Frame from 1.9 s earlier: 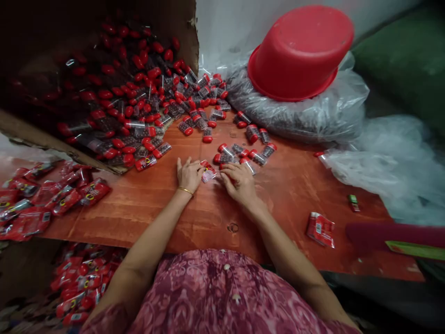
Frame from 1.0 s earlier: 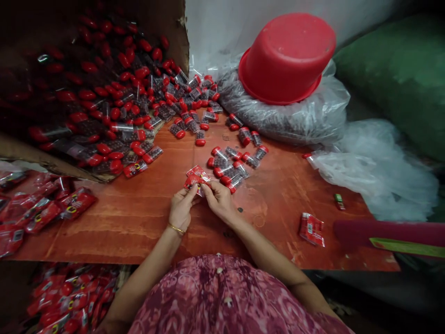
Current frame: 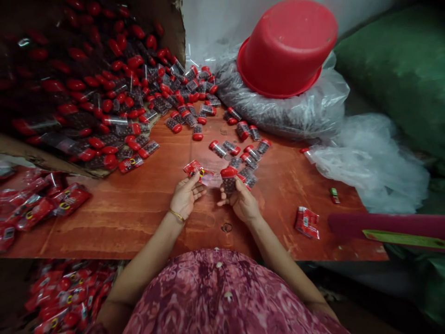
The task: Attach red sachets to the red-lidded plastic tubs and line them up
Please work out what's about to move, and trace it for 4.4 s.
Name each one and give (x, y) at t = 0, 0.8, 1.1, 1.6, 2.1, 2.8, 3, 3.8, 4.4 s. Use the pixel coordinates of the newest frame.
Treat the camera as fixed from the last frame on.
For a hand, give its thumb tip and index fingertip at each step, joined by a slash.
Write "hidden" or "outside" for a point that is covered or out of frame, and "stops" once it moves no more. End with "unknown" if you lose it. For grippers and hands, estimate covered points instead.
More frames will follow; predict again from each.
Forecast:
red printed sachet: (203, 175) (204, 178) (204, 177) (203, 176) (100, 188) stops
red-lidded plastic tub: (229, 180) (217, 186) (214, 183) (208, 178) hidden hidden hidden hidden hidden
red-lidded plastic tub: (235, 164) (235, 164) (235, 164) (235, 164) (230, 168) (229, 169) (229, 169) (224, 171) (218, 186)
left hand: (202, 171)/(201, 176) (211, 175)/(207, 175) (218, 180)/(213, 179) (218, 183)/(214, 186) (147, 179)/(164, 179) (194, 170)/(196, 169) (197, 170)/(200, 168) (197, 169)/(194, 174) (200, 170)/(198, 174)
right hand: (236, 180)/(223, 175) (219, 193)/(216, 180) (218, 191)/(216, 178) (215, 185)/(217, 184) (226, 173)/(228, 164) (213, 171)/(212, 167) (204, 171)/(202, 174) (229, 173)/(228, 164) (222, 190)/(221, 181)

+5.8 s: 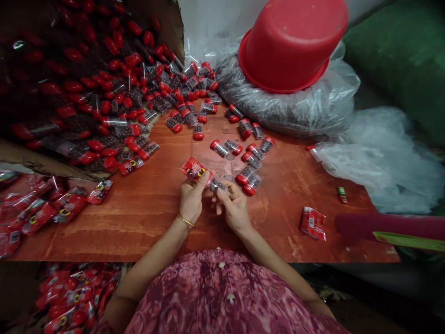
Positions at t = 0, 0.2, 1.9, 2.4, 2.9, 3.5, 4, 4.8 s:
red printed sachet: (202, 174) (203, 174) (185, 187) (109, 215) stops
red-lidded plastic tub: (215, 185) (210, 181) (189, 190) hidden hidden hidden hidden hidden
red-lidded plastic tub: (245, 174) (245, 174) (245, 174) (234, 173) (227, 177) (228, 176) (222, 176) (223, 189)
left hand: (208, 171)/(209, 174) (216, 175)/(219, 179) (195, 185)/(203, 189) (179, 183)/(184, 181) (197, 173)/(200, 171) (205, 180)/(209, 185) (194, 177)/(192, 180) (203, 172)/(199, 177)
right hand: (217, 189)/(216, 186) (215, 192)/(212, 192) (198, 194)/(205, 199) (224, 178)/(228, 169) (220, 179)/(223, 170) (213, 178)/(210, 188) (225, 179)/(224, 164) (221, 196)/(224, 182)

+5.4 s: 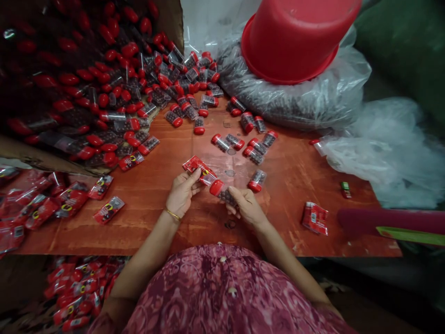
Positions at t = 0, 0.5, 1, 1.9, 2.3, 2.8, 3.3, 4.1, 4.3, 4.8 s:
red printed sachet: (205, 173) (207, 173) (205, 174) (212, 174) (212, 171) (211, 171) (207, 166) (200, 175) (167, 184) (120, 194)
red-lidded plastic tub: (222, 192) (221, 196) (222, 195) (222, 189) (222, 187) (222, 187) (214, 182) (203, 178) (169, 184) hidden
red-lidded plastic tub: (257, 181) (257, 181) (257, 181) (257, 181) (257, 181) (257, 181) (257, 181) (257, 181) (257, 181) (240, 172)
left hand: (204, 168)/(202, 171) (208, 171)/(207, 171) (205, 166)/(206, 174) (222, 179)/(213, 177) (214, 176)/(211, 180) (219, 181)/(213, 182) (219, 174)/(220, 184) (214, 181)/(217, 194) (171, 182)/(181, 187) (199, 173)/(199, 168)
right hand: (228, 187)/(226, 207) (226, 188)/(222, 208) (228, 187)/(223, 208) (229, 184)/(225, 205) (233, 182)/(224, 203) (231, 181)/(222, 200) (225, 178)/(217, 195) (210, 185)/(213, 193) (210, 185)/(213, 190) (241, 176)/(243, 167)

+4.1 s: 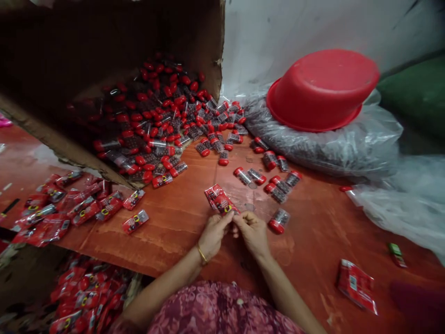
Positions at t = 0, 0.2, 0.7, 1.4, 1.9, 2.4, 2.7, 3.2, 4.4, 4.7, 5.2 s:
red printed sachet: (222, 203) (192, 206) (150, 207) stops
red printed sachet: hidden (218, 196) (218, 196) (217, 195) (221, 193) (222, 205) (226, 207) (222, 202) (235, 209) (226, 205) (227, 201)
red-lidded plastic tub: (226, 207) (195, 207) hidden hidden hidden hidden hidden hidden hidden hidden hidden
red-lidded plastic tub: (279, 221) (279, 221) (261, 208) (259, 209) (264, 207) (264, 207) (264, 207) (255, 211) (253, 223) (242, 221) (240, 219)
left hand: (237, 212)/(238, 226) (197, 206)/(204, 212) (222, 201)/(221, 196) (220, 193)/(219, 191) (222, 192)/(223, 189) (233, 211)/(229, 211) (230, 206)/(226, 207) (227, 199)/(224, 203) (249, 216)/(241, 210) (246, 211)/(242, 206) (243, 207)/(241, 206)
right hand: (231, 216)/(233, 225) (232, 216)/(233, 221) (263, 213)/(265, 203) (252, 211)/(250, 204) (233, 202)/(226, 202) (232, 208)/(231, 223) (243, 211)/(233, 213) (259, 214)/(255, 206) (249, 230)/(251, 215) (236, 227)/(239, 211) (232, 224)/(236, 207)

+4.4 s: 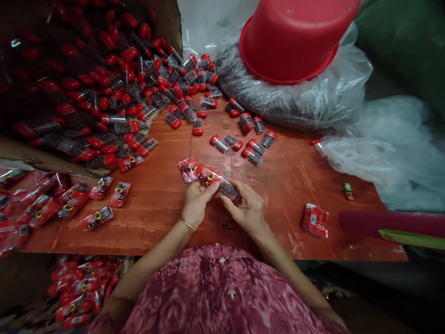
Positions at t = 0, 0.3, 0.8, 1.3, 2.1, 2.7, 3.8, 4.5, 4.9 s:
red printed sachet: (209, 179) (201, 177) (200, 173) (197, 173) (125, 193) stops
red printed sachet: hidden hidden hidden hidden (189, 169) (195, 171) (202, 186) (202, 187) (206, 190)
red-lidded plastic tub: (227, 189) (216, 189) (213, 188) (200, 178) hidden hidden hidden hidden hidden
red-lidded plastic tub: (219, 144) (219, 144) (219, 144) (219, 144) (220, 161) hidden (226, 173) (230, 200) (222, 197)
left hand: (222, 183)/(215, 179) (219, 179)/(216, 175) (215, 176)/(215, 175) (207, 173)/(211, 177) (182, 174)/(182, 169) (193, 171)/(195, 167) (207, 191)/(207, 194) (205, 183)/(204, 188) (208, 185)/(208, 187)
right hand: (224, 196)/(226, 182) (212, 196)/(213, 181) (208, 194)/(210, 177) (208, 185)/(208, 186) (221, 166)/(218, 158) (212, 175)/(210, 173) (210, 187)/(210, 199) (239, 198)/(230, 198) (231, 196)/(223, 198)

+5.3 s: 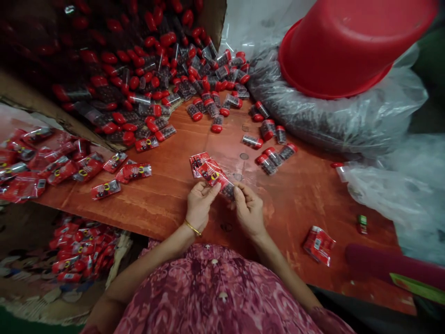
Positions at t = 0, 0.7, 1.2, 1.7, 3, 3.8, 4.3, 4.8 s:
red printed sachet: (214, 175) (206, 167) (153, 162) stops
red printed sachet: hidden hidden (200, 163) (206, 170) (202, 174) (212, 185) (209, 174) (205, 168)
red-lidded plastic tub: (225, 186) (209, 173) hidden hidden hidden hidden hidden hidden
red-lidded plastic tub: (252, 141) (252, 141) (235, 151) (233, 175) (238, 179) (224, 197) (218, 187) (213, 176)
left hand: (223, 183)/(216, 182) (217, 176)/(215, 179) (194, 163)/(195, 159) (206, 170)/(207, 167) (203, 172)/(201, 177) (211, 177)/(213, 180) (220, 182)/(216, 179) (219, 173)/(218, 176)
right hand: (235, 187)/(228, 187) (213, 181)/(218, 184) (229, 157)/(230, 157) (225, 181)/(225, 180) (232, 183)/(240, 174) (227, 196)/(218, 197) (225, 186)/(226, 185) (217, 183)/(220, 180)

